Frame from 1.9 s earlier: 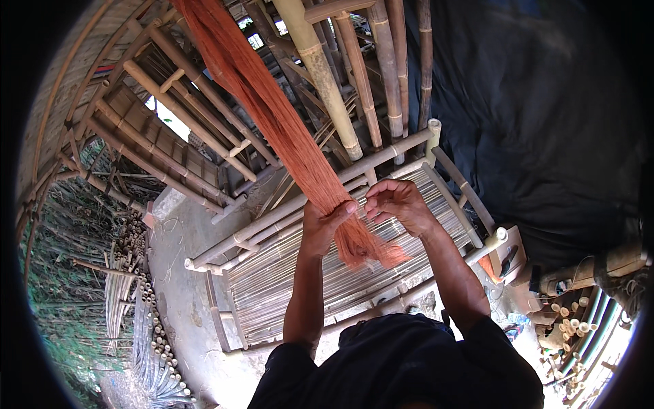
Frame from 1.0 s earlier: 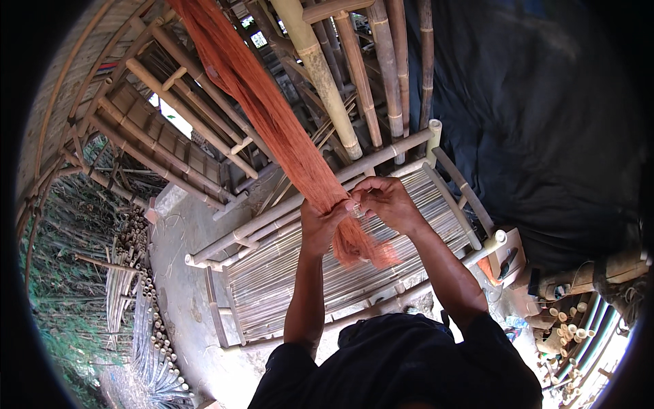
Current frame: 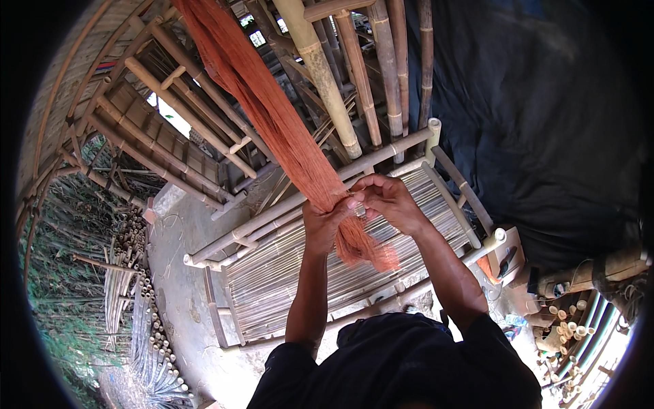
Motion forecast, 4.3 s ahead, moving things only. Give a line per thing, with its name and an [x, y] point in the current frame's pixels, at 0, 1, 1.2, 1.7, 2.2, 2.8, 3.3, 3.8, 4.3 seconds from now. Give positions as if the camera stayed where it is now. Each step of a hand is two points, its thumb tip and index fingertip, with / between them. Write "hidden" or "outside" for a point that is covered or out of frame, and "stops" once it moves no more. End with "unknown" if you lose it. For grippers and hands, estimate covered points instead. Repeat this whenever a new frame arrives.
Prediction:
bundle of orange twine: [283, 128] [281, 124] [272, 123] [230, 115] [286, 118] stops
thin orange twine strand: hidden [357, 188] [360, 193] [446, 264] hidden hidden [396, 323] [385, 333] [356, 343]
left hand: [352, 199]/[349, 194] [344, 192]/[338, 186] [321, 193]/[318, 188] [261, 194]/[256, 189] [345, 187]/[401, 173] [436, 304]/[434, 308] [400, 339]/[387, 300] [321, 330]/[323, 335] [354, 343]/[356, 345]
right hand: [360, 194]/[356, 194] [371, 179]/[364, 185] [388, 192]/[385, 198] [458, 268]/[461, 283] [487, 359]/[495, 360] [435, 297]/[430, 283] [404, 314]/[405, 314] [458, 325]/[456, 331] [356, 356]/[357, 339]

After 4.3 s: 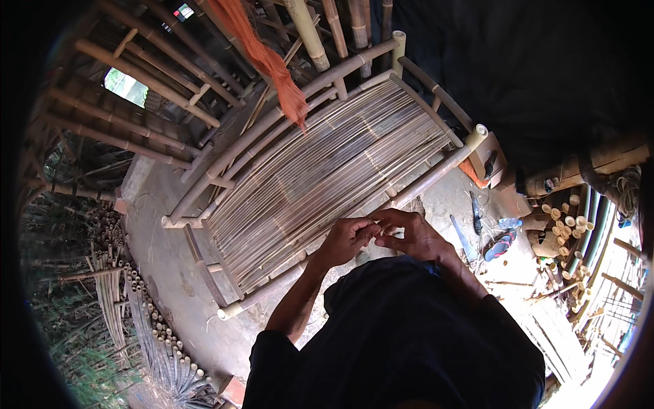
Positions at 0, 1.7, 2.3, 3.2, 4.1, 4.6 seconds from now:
bundle of orange twine: [248, 39] [248, 39] [248, 39] outside [241, 0] [235, 3]
thin orange twine strand: [376, 227] [405, 183] hidden hidden hidden hidden
left hand: [373, 229]/[375, 233] [402, 181]/[400, 180] unknown
right hand: [381, 239]/[377, 220] [409, 188]/[409, 183] [445, 211]/[446, 213] [460, 221]/[461, 223] [446, 229]/[447, 232] [446, 239]/[446, 242]

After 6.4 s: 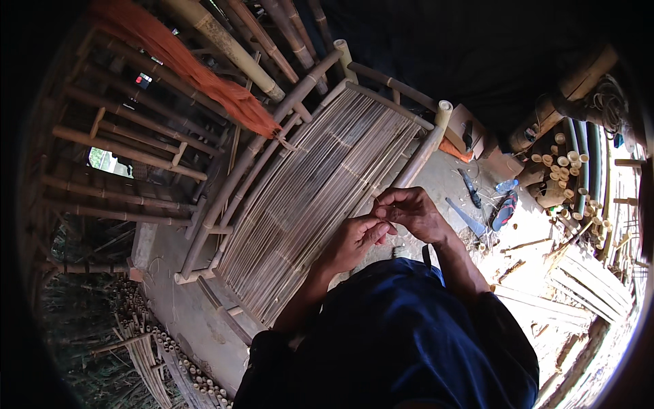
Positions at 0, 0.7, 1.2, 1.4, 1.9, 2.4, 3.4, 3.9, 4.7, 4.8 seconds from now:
thin orange twine strand: [386, 219] [346, 223] [357, 227] [363, 226] [367, 242] [368, 221] hidden hidden hidden hidden
left hand: [385, 224]/[392, 227] [338, 226]/[343, 216] [350, 227]/[355, 220] [356, 227]/[361, 221] [360, 243]/[361, 244] [364, 231]/[356, 228] [364, 235]/[365, 235] stops
right hand: [384, 204]/[378, 204] [353, 227]/[351, 223] [358, 233]/[361, 228] [363, 233]/[367, 227] [372, 243]/[373, 241] [376, 212]/[379, 213] [357, 229]/[362, 229] [364, 229]/[367, 225] [362, 231]/[361, 229] [362, 231]/[361, 229]

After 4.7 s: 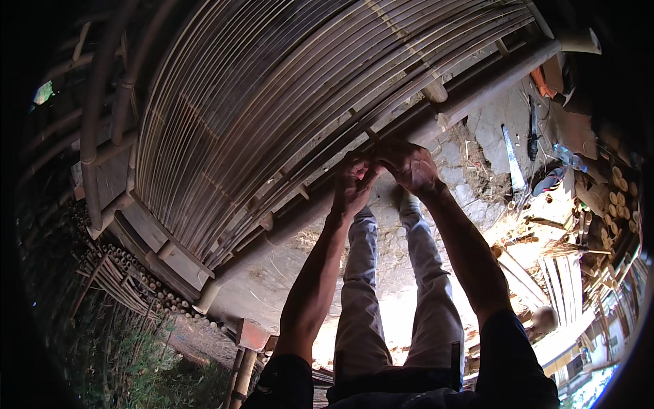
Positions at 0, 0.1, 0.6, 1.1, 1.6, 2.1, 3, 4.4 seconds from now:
thin orange twine strand: hidden hidden [371, 154] [381, 157] [378, 155] [375, 153] [375, 151] [397, 162]
left hand: [379, 167]/[378, 164] [379, 168]/[378, 165] [348, 150]/[353, 154] [380, 160]/[383, 158] [377, 154]/[371, 157] [371, 158]/[369, 159] [377, 158]/[375, 158] [381, 174]/[375, 151]
right hand: [381, 162]/[378, 156] [382, 163]/[380, 157] [392, 163]/[393, 157] [387, 164]/[387, 157] [382, 161]/[380, 147] [389, 160]/[390, 154] [386, 153]/[383, 144] [418, 167]/[412, 195]

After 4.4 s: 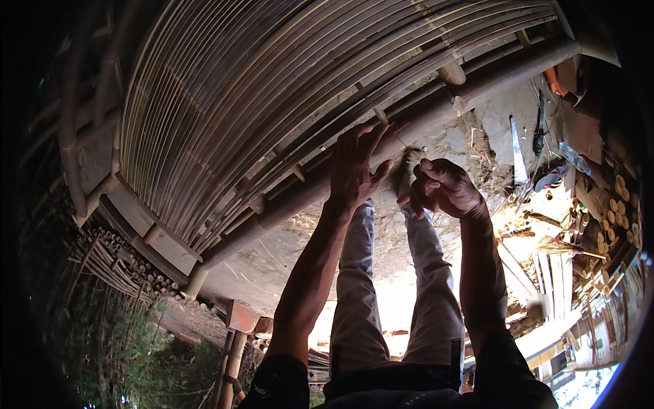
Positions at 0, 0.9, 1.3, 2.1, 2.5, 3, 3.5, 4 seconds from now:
thin orange twine strand: [407, 145] [384, 135] [380, 135] [443, 186] hidden hidden hidden hidden
left hand: [387, 158]/[382, 131] [389, 160]/[376, 123] [391, 160]/[372, 126] [377, 122]/[369, 131] [151, 82]/[177, 86] unknown
right hand: [433, 154]/[424, 185] [382, 176]/[383, 170] [382, 180]/[387, 175] [493, 240]/[491, 245] [527, 266]/[528, 267] [486, 247]/[505, 234] unknown

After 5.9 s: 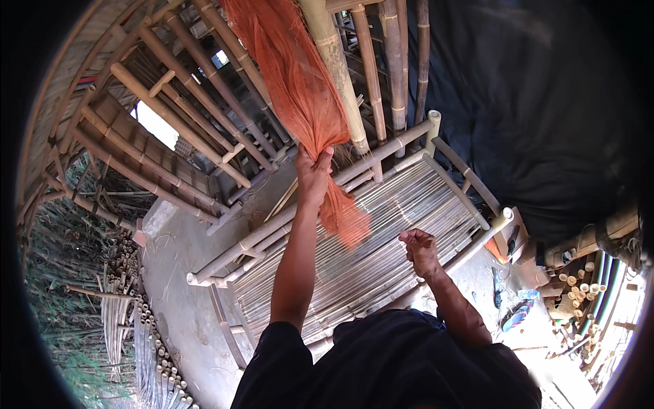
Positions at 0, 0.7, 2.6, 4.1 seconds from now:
bundle of orange twine: [301, 97] [295, 98] [306, 116] [306, 116]
thin orange twine strand: [378, 212] hidden [430, 332] [333, 350]
left hand: [331, 146]/[320, 138] [313, 152]/[305, 143] [438, 342]/[435, 311] [300, 347]/[304, 347]
right hand: [404, 232]/[403, 240] [443, 351]/[449, 352] [434, 330]/[433, 331] [365, 347]/[367, 346]

